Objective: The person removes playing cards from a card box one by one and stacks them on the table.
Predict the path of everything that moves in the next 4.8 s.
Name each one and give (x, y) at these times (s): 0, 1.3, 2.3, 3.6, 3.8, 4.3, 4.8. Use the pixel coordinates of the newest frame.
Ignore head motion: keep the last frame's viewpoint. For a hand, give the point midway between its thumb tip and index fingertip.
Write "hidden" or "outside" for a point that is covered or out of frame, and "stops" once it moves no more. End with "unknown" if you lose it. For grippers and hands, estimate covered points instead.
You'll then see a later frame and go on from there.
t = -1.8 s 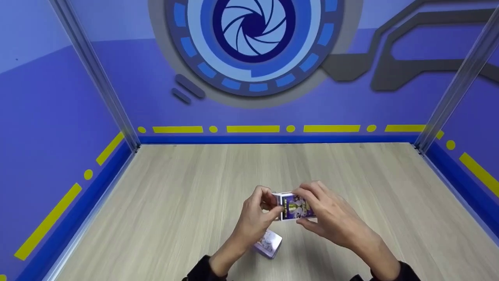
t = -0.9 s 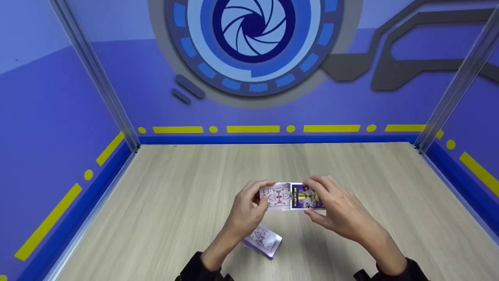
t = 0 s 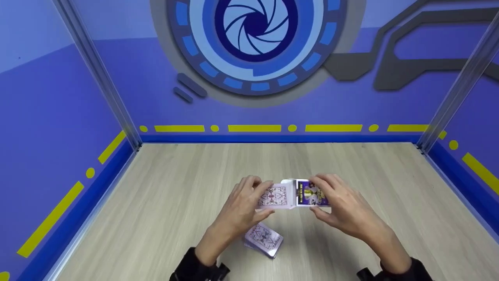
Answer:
purple card box: (313, 194) (330, 178) (327, 180) (324, 181) (322, 183) (306, 196) (300, 203)
red-patterned playing card: (271, 195) (268, 234) (268, 242) stops
left hand: (276, 200) (268, 235) (273, 246) (282, 228) (278, 207) (281, 200) (281, 202)
right hand: (313, 197) (332, 182) (329, 184) (326, 186) (324, 187) (308, 199) (299, 207)

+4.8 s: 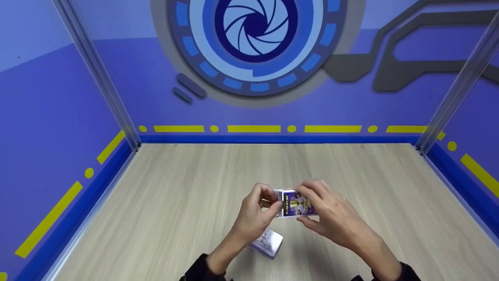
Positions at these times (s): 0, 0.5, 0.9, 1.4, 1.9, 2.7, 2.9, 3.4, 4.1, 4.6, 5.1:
purple card box: (299, 203) (297, 205) (304, 199) (307, 197) (316, 188) (329, 179) (330, 179) (329, 181) (327, 183) stops
red-patterned playing card: hidden (277, 205) (277, 198) (275, 197) (268, 192) (265, 209) (266, 217) (268, 233) (266, 241) (270, 243) (272, 244)
left hand: (281, 202) (279, 204) (274, 194) (279, 199) (270, 197) (267, 211) (266, 218) (266, 234) (264, 240) (277, 251) (277, 252)
right hand: (299, 207) (298, 208) (302, 203) (305, 201) (316, 192) (331, 184) (331, 184) (329, 184) (327, 186) stops

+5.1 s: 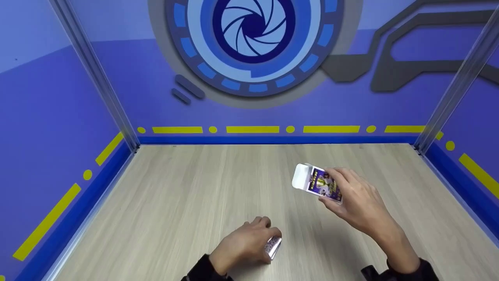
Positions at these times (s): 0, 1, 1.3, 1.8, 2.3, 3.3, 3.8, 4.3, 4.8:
purple card box: (324, 185) (298, 204) (295, 207) (297, 206) (304, 199) (318, 188) (330, 179) stops
red-patterned playing card: hidden hidden hidden (276, 206) (273, 197) (267, 196) (263, 206) (266, 227) (268, 238)
left hand: (277, 253) (279, 202) (280, 205) (277, 203) (272, 195) (271, 199) (266, 207) (267, 228) (265, 238)
right hand: (325, 188) (299, 208) (296, 210) (298, 210) (303, 203) (318, 192) (330, 184) stops

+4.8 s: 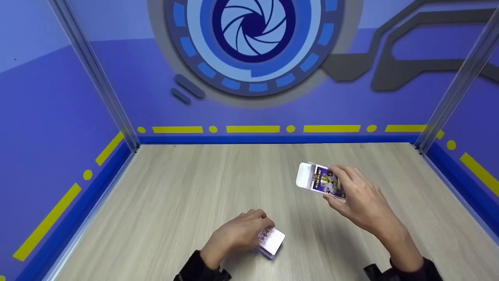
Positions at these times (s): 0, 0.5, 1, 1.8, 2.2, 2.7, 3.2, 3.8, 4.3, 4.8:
purple card box: (327, 181) (327, 182) (327, 182) (325, 183) (321, 185) (304, 196) (297, 205) (294, 209) (301, 203) (304, 199)
red-patterned playing card: hidden hidden hidden hidden hidden hidden hidden (274, 208) (275, 202) (273, 197)
left hand: (265, 238) (265, 240) (268, 245) (274, 250) (275, 210) (278, 200) (279, 203) (277, 208) (272, 199) (276, 199)
right hand: (329, 186) (328, 187) (328, 187) (327, 188) (321, 190) (305, 201) (297, 209) (295, 212) (300, 205) (304, 202)

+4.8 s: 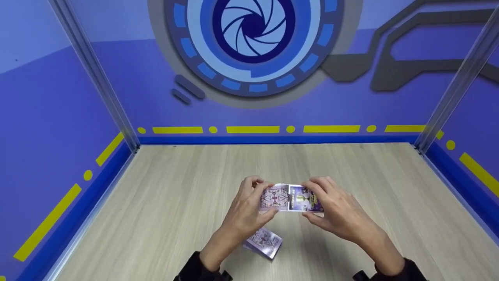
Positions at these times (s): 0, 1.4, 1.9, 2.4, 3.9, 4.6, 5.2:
purple card box: (305, 199) (323, 183) (324, 184) (322, 185) (320, 187) (319, 189) (316, 190)
red-patterned playing card: (274, 197) (264, 207) (266, 230) (266, 236) (271, 245) (272, 244) (264, 241)
left hand: (277, 199) (268, 209) (267, 231) (266, 238) (276, 253) (277, 252) (275, 211)
right hand: (304, 202) (325, 188) (325, 188) (323, 190) (321, 191) (320, 192) (317, 194)

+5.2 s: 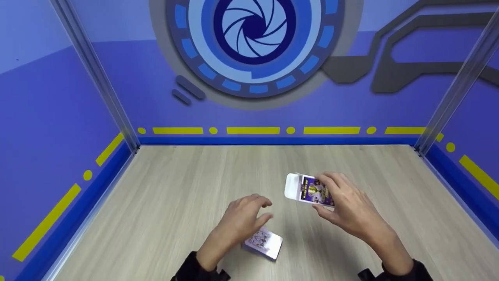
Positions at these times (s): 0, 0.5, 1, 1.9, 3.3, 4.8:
purple card box: (316, 191) (305, 200) (298, 206) (306, 200) (329, 186) (326, 186)
red-patterned playing card: hidden hidden hidden (276, 200) (264, 207) (266, 241)
left hand: (275, 213) (283, 204) (281, 203) (275, 195) (268, 208) (264, 243)
right hand: (317, 196) (306, 204) (298, 210) (305, 203) (329, 190) (326, 190)

